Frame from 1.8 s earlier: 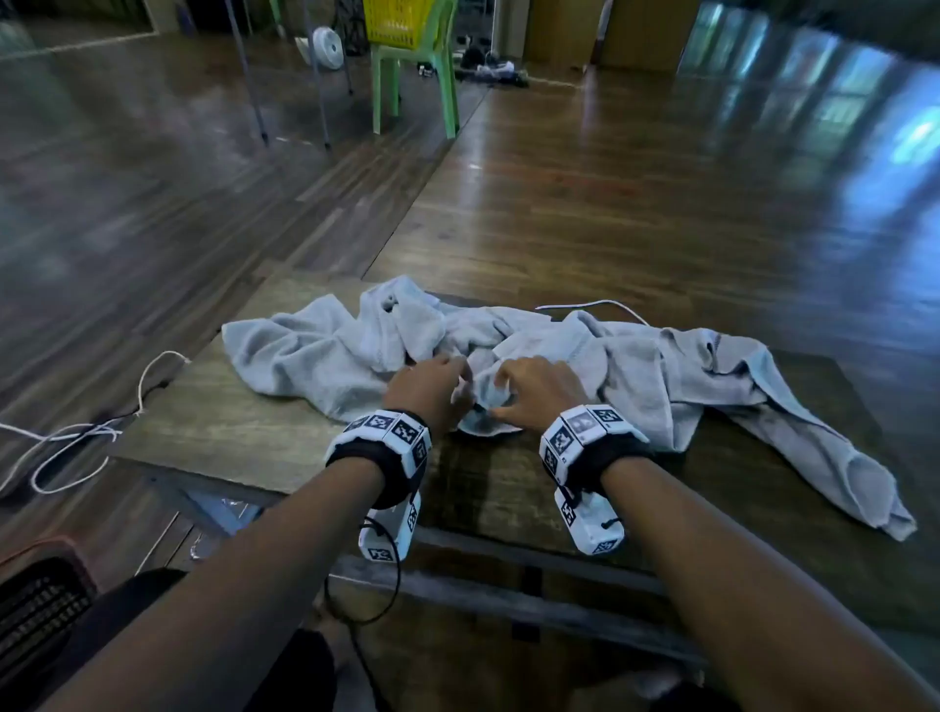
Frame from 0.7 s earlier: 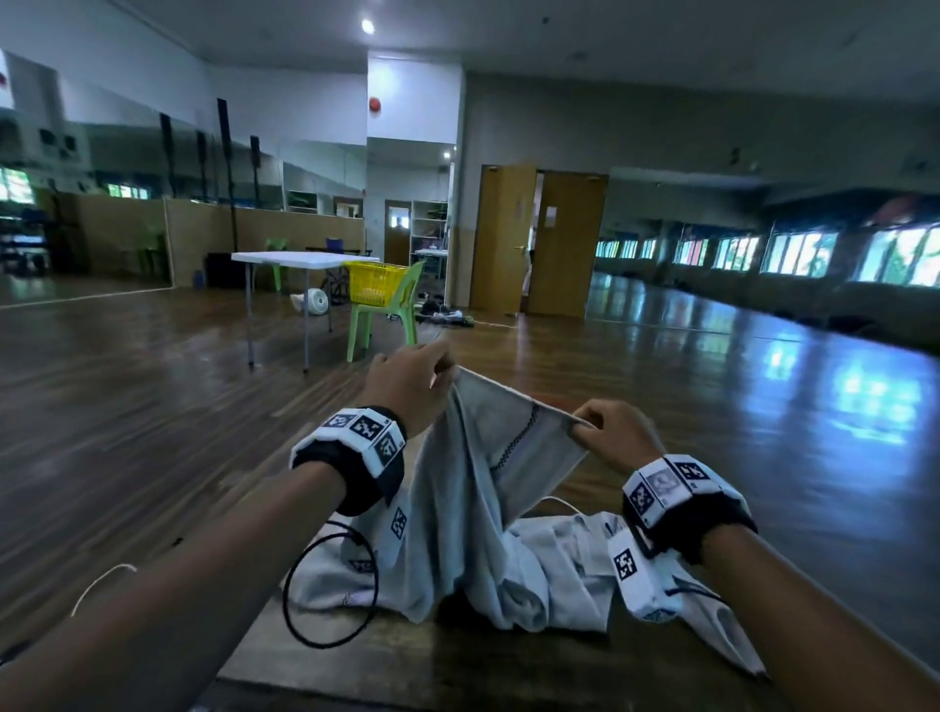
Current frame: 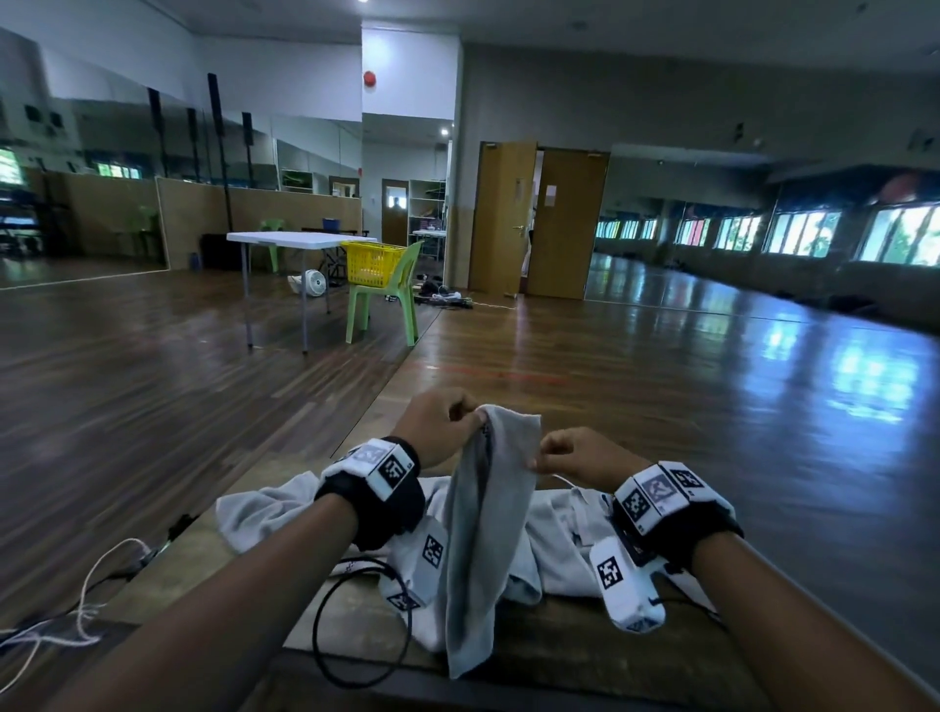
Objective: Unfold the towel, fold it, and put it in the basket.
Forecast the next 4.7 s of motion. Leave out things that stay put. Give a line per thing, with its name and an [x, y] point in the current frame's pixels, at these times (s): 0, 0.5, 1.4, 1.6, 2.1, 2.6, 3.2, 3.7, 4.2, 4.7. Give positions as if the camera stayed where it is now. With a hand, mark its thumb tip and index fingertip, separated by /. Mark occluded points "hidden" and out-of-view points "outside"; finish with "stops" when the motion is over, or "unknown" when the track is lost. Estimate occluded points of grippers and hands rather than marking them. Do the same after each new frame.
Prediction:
white towel with checkered stripe: [488, 529] [493, 527] [492, 371] [497, 301] [532, 340] [535, 306] [500, 427] [480, 623] [476, 620] [478, 613]
left hand: [479, 411]/[476, 421] [488, 404]/[471, 421] [378, 187]/[375, 190] [358, 65]/[345, 76] [391, 125]/[378, 134] [397, 20]/[388, 33] [384, 260]/[373, 271] [373, 597]/[365, 595] [404, 535]/[405, 535] [401, 541]/[398, 539]
right hand: [528, 472]/[536, 473] [498, 444]/[502, 438] [649, 239]/[644, 243] [693, 115]/[703, 119] [683, 160]/[689, 160] [741, 56]/[740, 53] [649, 286]/[646, 286] [577, 620]/[577, 618] [564, 569]/[567, 568] [564, 573]/[565, 571]

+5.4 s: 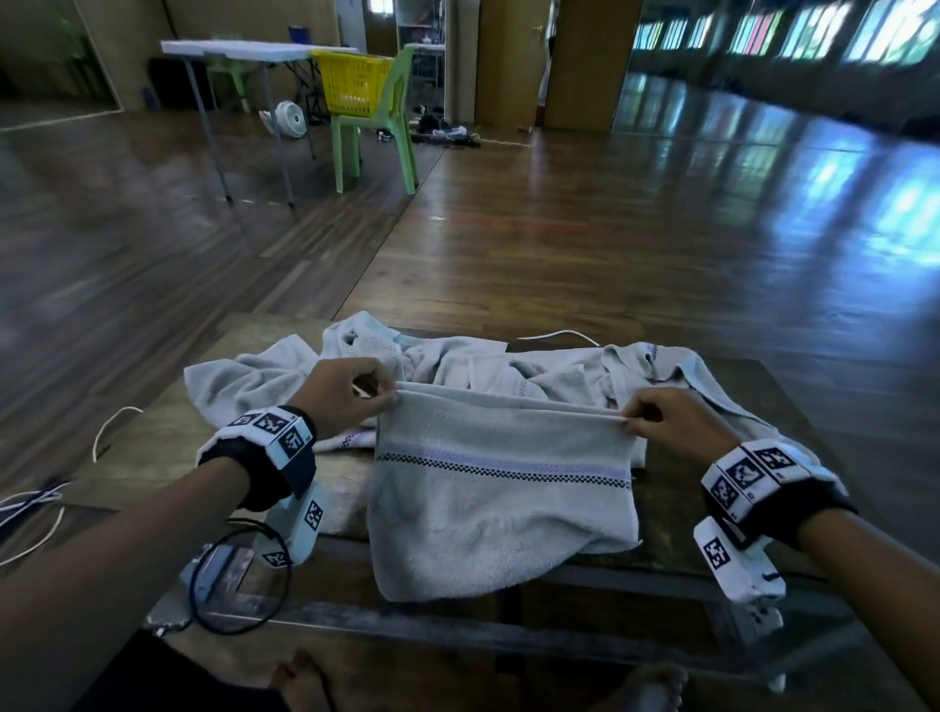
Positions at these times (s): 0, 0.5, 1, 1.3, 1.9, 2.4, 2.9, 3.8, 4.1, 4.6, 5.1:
white towel with checkered stripe: [502, 484] [517, 468] [536, 347] [514, 505] [509, 477] [505, 479] [512, 494] [514, 449] [505, 479] stops
left hand: [395, 400]/[390, 397] [367, 353]/[385, 341] [344, 304]/[348, 304] [362, 496]/[365, 495] [396, 424]/[404, 416] [408, 429]/[408, 427] [388, 459]/[391, 431] [377, 461]/[380, 452] [374, 538]/[377, 522] [419, 511]/[423, 508] [389, 520]/[386, 523]
right hand: [629, 425]/[623, 425] [696, 379]/[674, 373] [738, 322]/[734, 319] [681, 527]/[673, 524] [621, 436]/[616, 434] [606, 443]/[602, 438] [648, 478]/[642, 458] [658, 510]/[651, 489] [647, 576]/[634, 551] [604, 543]/[595, 531] [632, 547]/[613, 544]

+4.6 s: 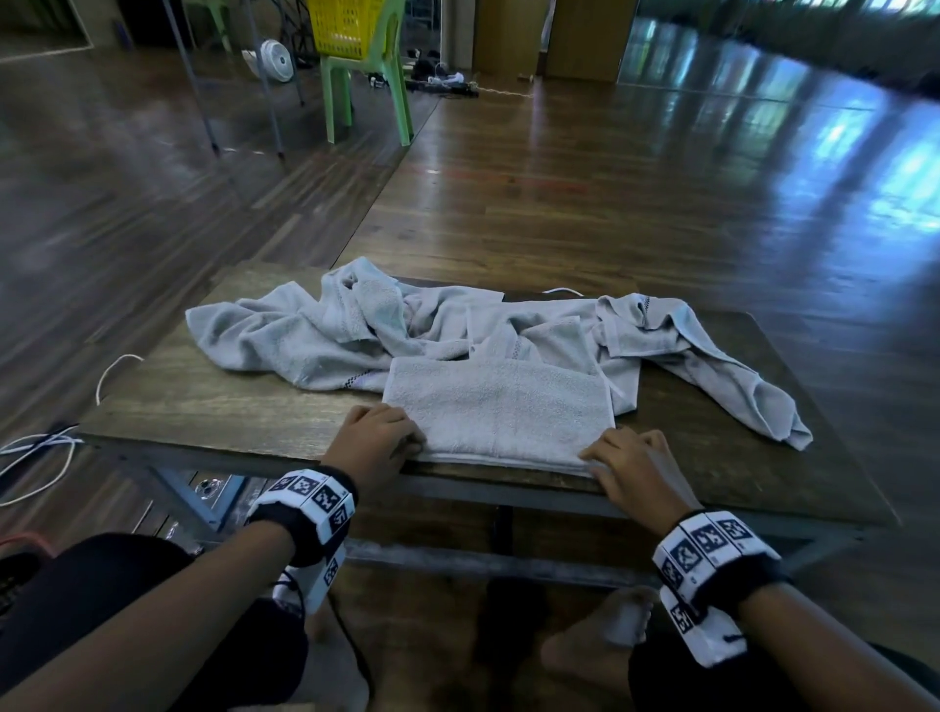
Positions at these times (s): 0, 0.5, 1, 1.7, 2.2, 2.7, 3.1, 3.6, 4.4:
white towel with checkered stripe: [499, 414] [497, 416] [446, 419] [450, 410] [494, 413] [502, 420] [512, 423] [522, 425] [525, 422]
left hand: [418, 443]/[422, 442] [390, 449]/[388, 453] [387, 437]/[362, 455] [358, 402]/[342, 400] [466, 461]/[472, 443] [531, 494]/[535, 477] [556, 508]/[556, 490] [554, 378]/[551, 353] [496, 366]/[465, 383]
right hand: [590, 473]/[582, 463] [615, 477]/[598, 473] [421, 360]/[416, 350] [397, 335]/[391, 325] [531, 374]/[522, 368] [559, 389]/[558, 384] [563, 402]/[567, 398] [571, 377]/[573, 373] [584, 372]/[582, 366]

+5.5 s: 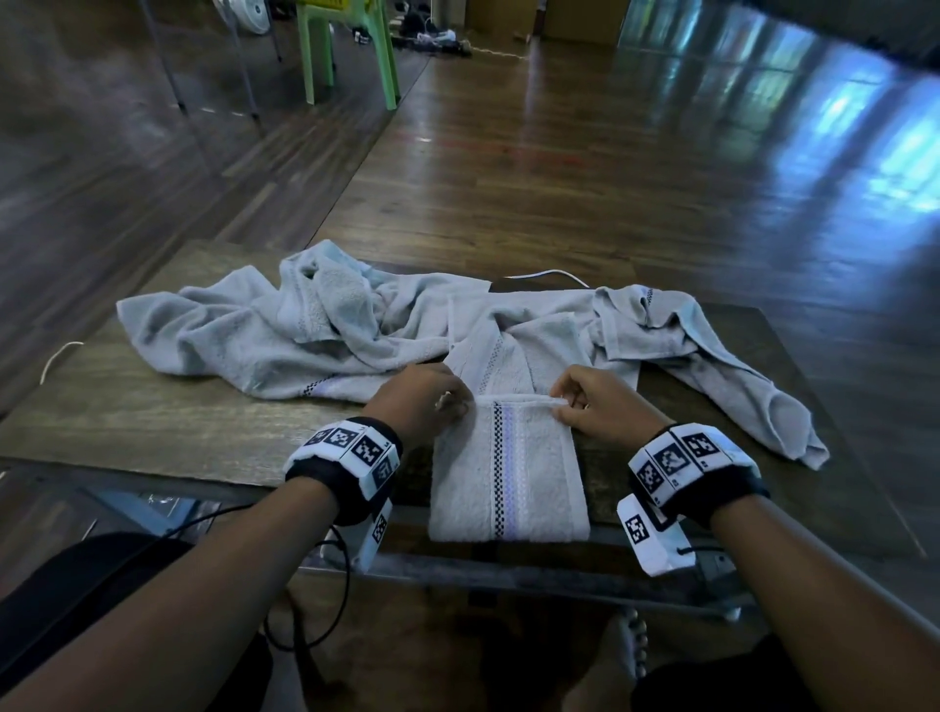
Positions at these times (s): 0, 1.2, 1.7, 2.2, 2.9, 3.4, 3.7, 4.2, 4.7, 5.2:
white towel with checkered stripe: [508, 468] [511, 459] [516, 462] [509, 461] [511, 464] [512, 470] [494, 432] outside outside outside
left hand: [462, 409]/[470, 399] [463, 396]/[463, 395] [501, 435]/[491, 396] [478, 434]/[456, 389] [458, 443]/[438, 457] [451, 456]/[447, 461] [391, 403]/[386, 405] outside unknown
right hand: [556, 409]/[554, 399] [552, 397]/[559, 393] [536, 414]/[536, 401] [543, 439]/[551, 401] [553, 446]/[585, 463] [579, 458]/[574, 455] [605, 419]/[591, 411] [152, 415]/[166, 385] outside outside

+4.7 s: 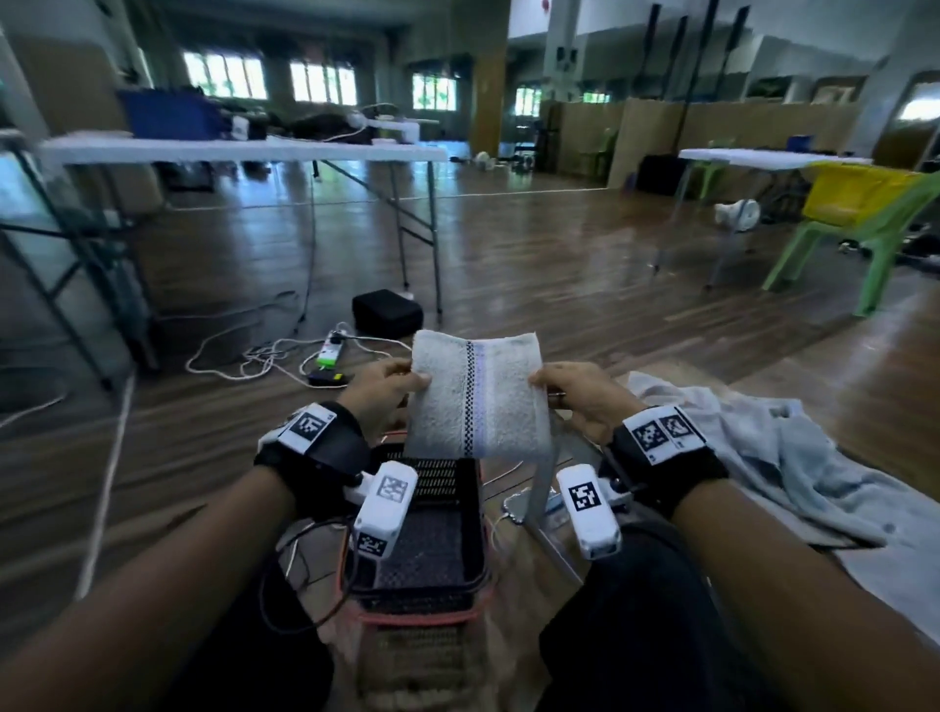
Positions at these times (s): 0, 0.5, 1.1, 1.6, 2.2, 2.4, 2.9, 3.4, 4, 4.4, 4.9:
white towel with checkered stripe: [477, 396] [416, 473] [420, 515] [418, 518] [421, 523] [421, 525] [421, 525] hidden hidden hidden hidden
white towel with checkered stripe: [867, 529] [867, 529] [867, 529] [867, 529] [867, 529] [867, 529] [867, 529] [867, 529] [867, 529] outside outside
left hand: [430, 379]/[435, 368] [383, 464]/[388, 459] [395, 509]/[399, 511] [404, 511]/[398, 492] [408, 525]/[403, 508] [402, 511]/[398, 513] [431, 366]/[419, 364] [611, 374]/[598, 371] [918, 563]/[890, 546] outside outside
right hand: [528, 383]/[523, 380] [440, 457]/[445, 462] [444, 502]/[444, 509] [428, 511]/[434, 494] [427, 525]/[431, 511] [425, 517]/[437, 523] [475, 379]/[486, 385] [691, 376]/[697, 380] outside outside outside

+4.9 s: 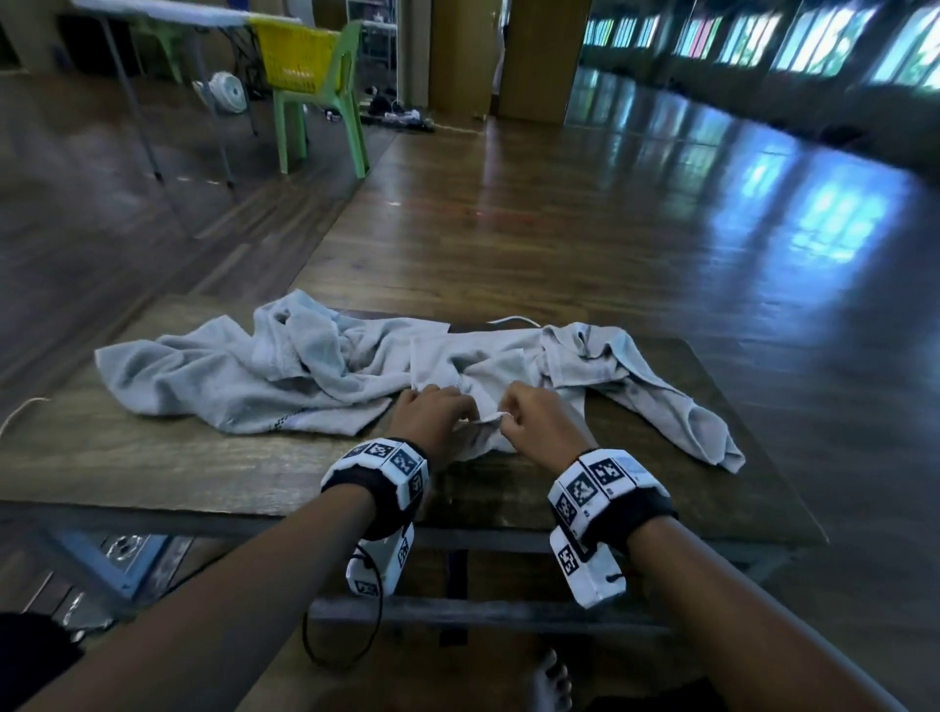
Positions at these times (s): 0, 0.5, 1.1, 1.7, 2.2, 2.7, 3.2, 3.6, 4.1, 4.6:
white towel with checkered stripe: [488, 385] [503, 324] [467, 420] [522, 401] [510, 382] [524, 308] [488, 46] outside [452, 75] [445, 69]
left hand: [479, 421]/[476, 421] [429, 254]/[436, 263] [507, 141]/[490, 161] [504, 276]/[470, 291] [440, 341]/[411, 340] [309, 222]/[312, 235] unknown
right hand: [501, 415]/[504, 415] [540, 229]/[536, 234] [501, 238]/[506, 220] [549, 200]/[545, 191] [578, 141]/[584, 149] [718, 20]/outside unknown

